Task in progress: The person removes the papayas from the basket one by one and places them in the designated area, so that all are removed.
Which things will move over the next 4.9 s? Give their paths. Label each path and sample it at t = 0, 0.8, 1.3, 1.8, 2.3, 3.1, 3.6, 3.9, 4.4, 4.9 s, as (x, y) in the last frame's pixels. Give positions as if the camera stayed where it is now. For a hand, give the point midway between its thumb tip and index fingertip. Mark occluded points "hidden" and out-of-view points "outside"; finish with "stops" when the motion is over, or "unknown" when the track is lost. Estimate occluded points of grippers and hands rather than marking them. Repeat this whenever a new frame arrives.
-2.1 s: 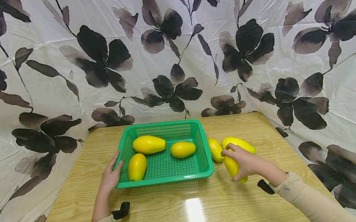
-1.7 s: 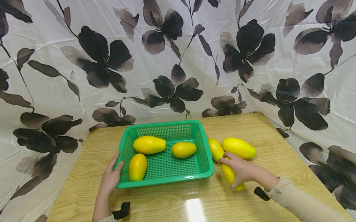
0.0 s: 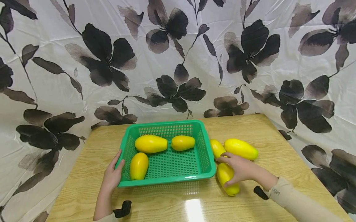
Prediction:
right hand: (214, 171) (192, 139) (174, 135) (165, 136) (163, 139) (168, 142) (169, 145) stops

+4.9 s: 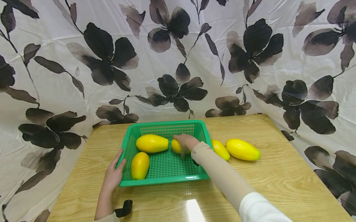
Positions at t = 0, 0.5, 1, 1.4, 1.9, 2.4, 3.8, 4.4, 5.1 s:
small yellow papaya: (182, 146) (179, 140) (182, 139) (186, 139) (194, 138) (202, 140) (237, 151) (242, 159) (242, 168)
right hand: (172, 146) (169, 141) (172, 140) (176, 141) (184, 139) (192, 140) (224, 149) (229, 157) (230, 166)

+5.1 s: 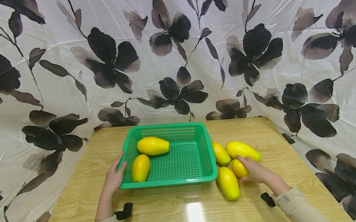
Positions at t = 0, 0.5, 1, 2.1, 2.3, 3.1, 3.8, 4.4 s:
right hand: (230, 169) (230, 172) (229, 172) (227, 160) (221, 154) (189, 135) (163, 137) (150, 144)

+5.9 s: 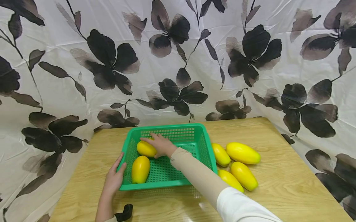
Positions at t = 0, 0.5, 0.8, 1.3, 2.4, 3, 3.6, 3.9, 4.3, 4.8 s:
large yellow papaya: (152, 148) (152, 148) (152, 149) (153, 151) (160, 137) (170, 136) (187, 140) (196, 141) (206, 146) (219, 156)
right hand: (143, 147) (143, 150) (143, 151) (145, 151) (151, 139) (162, 136) (178, 141) (187, 142) (196, 146) (208, 156)

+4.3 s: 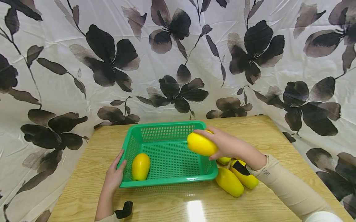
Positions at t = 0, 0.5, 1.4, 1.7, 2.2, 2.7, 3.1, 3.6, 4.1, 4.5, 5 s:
large yellow papaya: (206, 144) (218, 154) (233, 177) (237, 185) (234, 199) (232, 205) (230, 205) (230, 203) (225, 205) stops
right hand: (196, 145) (208, 154) (223, 176) (226, 183) (222, 196) (218, 199) (216, 200) (218, 198) (217, 183) (205, 164) (178, 152)

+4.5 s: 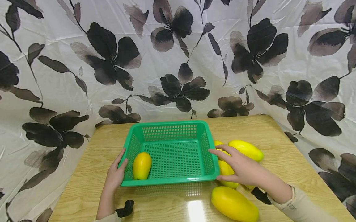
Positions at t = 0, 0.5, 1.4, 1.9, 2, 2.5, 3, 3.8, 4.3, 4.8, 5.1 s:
orange-yellow papaya: (142, 166) (142, 166) (142, 166) (142, 166) (142, 166) (142, 166) (140, 168) (145, 166) (148, 164) (149, 159) (153, 159)
right hand: (207, 163) (180, 152) (145, 160) (140, 169) (139, 170) (135, 175) (134, 175) (138, 174) (141, 171) (142, 166) (146, 167)

